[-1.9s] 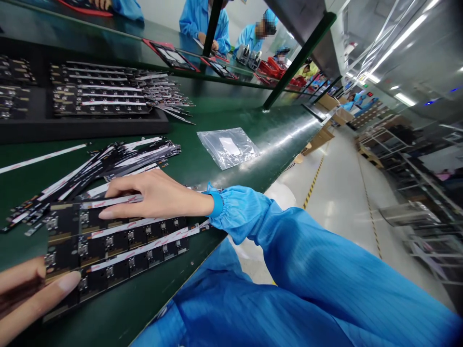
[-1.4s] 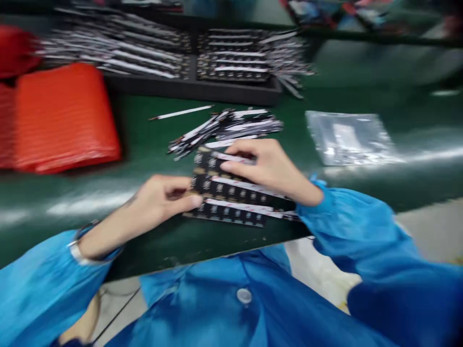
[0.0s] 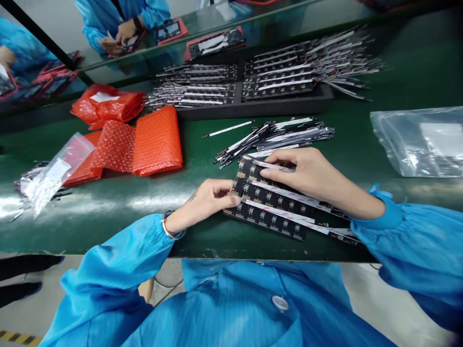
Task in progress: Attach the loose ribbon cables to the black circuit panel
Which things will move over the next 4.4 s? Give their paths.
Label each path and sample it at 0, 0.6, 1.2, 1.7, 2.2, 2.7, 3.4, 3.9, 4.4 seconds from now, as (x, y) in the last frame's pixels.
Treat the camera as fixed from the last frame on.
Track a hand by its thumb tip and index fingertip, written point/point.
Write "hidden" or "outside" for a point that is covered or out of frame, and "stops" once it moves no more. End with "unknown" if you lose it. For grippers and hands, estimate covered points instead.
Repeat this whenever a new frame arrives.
black circuit panel with ribbon cables: (271, 200) (275, 180) (269, 137) (307, 104) (301, 88) (276, 116) (251, 119) (250, 136) (178, 49)
left hand: (244, 201)/(239, 203) (219, 161)/(228, 166) (206, 160)/(222, 159) (288, 173)/(281, 155) (265, 127)/(259, 133) (219, 146)/(216, 147) (236, 146)/(231, 162) (243, 163)/(244, 169) (186, 65)/(187, 69)
right hand: (262, 172)/(265, 173) (280, 155)/(281, 151) (294, 139)/(297, 129) (334, 120)/(341, 107) (349, 105)/(320, 107) (298, 133)/(292, 126) (270, 177)/(271, 177) (277, 178)/(291, 181) (254, 183)/(248, 183)

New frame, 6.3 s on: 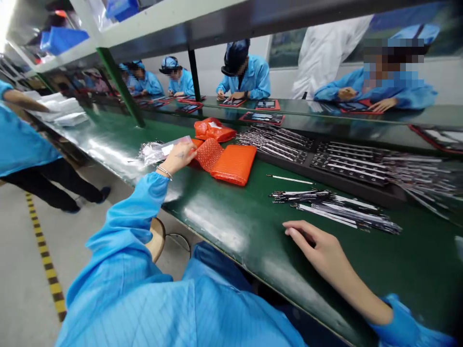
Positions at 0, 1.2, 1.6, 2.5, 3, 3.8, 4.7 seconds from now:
thick red bubble wrap bundle: (234, 164) (223, 157) (226, 159) (232, 157) (233, 158) (243, 165) (237, 165)
flat red bubble wrap pack: (186, 152) (186, 152) (186, 152) (186, 152) (189, 155) (178, 144) (175, 152)
clear plastic bag with white label: (168, 149) (163, 152) (163, 152) (160, 147) (150, 150) stops
left hand: (197, 153)/(198, 149) (220, 167)/(223, 165) (217, 176)/(217, 161) (138, 142)/(142, 130) (174, 157)/(175, 146) (165, 138)/(164, 132) (207, 166)/(208, 160)
right hand: (287, 230)/(281, 227) (226, 172)/(224, 162) (228, 163)/(233, 157) (232, 170)/(236, 168) (233, 170)/(236, 167) (243, 178)/(248, 175) (240, 180)/(250, 160)

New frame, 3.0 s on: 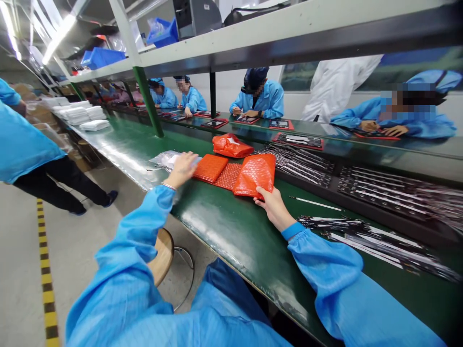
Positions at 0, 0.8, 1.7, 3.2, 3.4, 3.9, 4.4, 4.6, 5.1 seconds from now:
black circuit panel with gold contacts: hidden (217, 174) (223, 169) (237, 156) (253, 173) (218, 147) (248, 177) (307, 202) (352, 241)
thick red bubble wrap bundle: (256, 175) (268, 183) (260, 182) (256, 180) (266, 185) (241, 173) (236, 172) stops
flat red bubble wrap pack: (210, 168) (200, 156) (194, 162) stops
left hand: (194, 168)/(196, 157) (189, 149)/(187, 143) (226, 180)/(227, 174) (224, 158)/(224, 160) (242, 171)/(245, 172) (212, 157)/(216, 154) (235, 173)/(234, 171) (293, 199)/(286, 189) (341, 236)/(329, 223)
right hand: (257, 187)/(260, 185) (269, 197)/(273, 195) (264, 199)/(275, 179) (272, 186)/(289, 181) (269, 185)/(274, 180) (233, 183)/(240, 167) (276, 186)/(265, 183) (324, 221)/(319, 226) (389, 259)/(382, 270)

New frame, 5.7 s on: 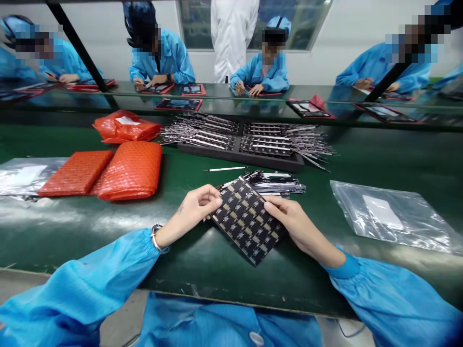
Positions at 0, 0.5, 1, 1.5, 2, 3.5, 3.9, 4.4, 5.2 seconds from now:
black circuit panel with gold contacts: (247, 220) (244, 215) (240, 238) (220, 247) (225, 248) stops
thin ribbon cable: hidden hidden hidden hidden hidden hidden (247, 174) (268, 193) (258, 197)
left hand: (225, 200)/(218, 200) (222, 198)/(215, 200) (219, 209)/(214, 212) (195, 220)/(187, 224) (233, 191)/(228, 184) (233, 174)/(232, 176) (233, 178)/(231, 177) (259, 199)/(246, 199) (241, 203)/(235, 209)
right hand: (261, 203)/(252, 201) (264, 203)/(255, 197) (255, 214)/(248, 210) (253, 226)/(244, 213) (249, 229)/(239, 221) (248, 230)/(238, 222) (248, 231)/(238, 223) (284, 190)/(277, 192) (282, 189)/(280, 194)

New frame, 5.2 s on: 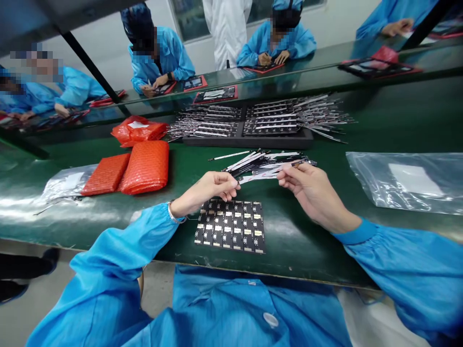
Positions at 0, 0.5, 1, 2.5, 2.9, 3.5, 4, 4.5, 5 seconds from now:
thin ribbon cable: (259, 176) (266, 199) (267, 199) (299, 205) (317, 205) (305, 208) (311, 206) (308, 203) (288, 204)
left hand: (241, 183)/(238, 190) (251, 195)/(244, 204) (256, 195)/(250, 206) (244, 216)/(254, 209) (245, 217)/(253, 208) (245, 216)/(255, 207) (244, 214)/(255, 206) (245, 216)/(255, 208) (231, 177)/(230, 175)
right hand: (282, 165)/(282, 172) (259, 204)/(250, 193) (264, 202)/(254, 201) (273, 207)/(264, 205) (277, 208)/(264, 207) (270, 205)/(260, 204) (276, 206)/(262, 206) (275, 208)/(262, 209) (259, 200)/(256, 197)

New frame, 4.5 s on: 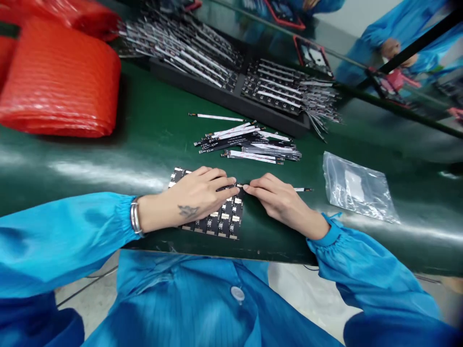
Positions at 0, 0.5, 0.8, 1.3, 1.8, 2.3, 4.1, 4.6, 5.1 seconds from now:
thin ribbon cable: (276, 188) (259, 185) (259, 185) (259, 185) (259, 185) (259, 185) (259, 185) hidden hidden
thin ribbon cable: hidden hidden hidden (237, 132) (244, 167) (311, 155) (281, 194) (264, 190) (248, 185)
left hand: (226, 197)/(237, 188) (218, 145)/(216, 142) (221, 134)/(213, 130) (225, 133)/(214, 136) (237, 152)/(229, 172) (238, 160)/(234, 168) unknown
right hand: (259, 193)/(245, 191) (252, 184)/(247, 179) (240, 177)/(236, 177) (263, 161)/(260, 153) (256, 172)/(255, 171) (308, 143)/(304, 148) (250, 195)/(225, 190) (254, 186)/(245, 184) (247, 188)/(237, 186)

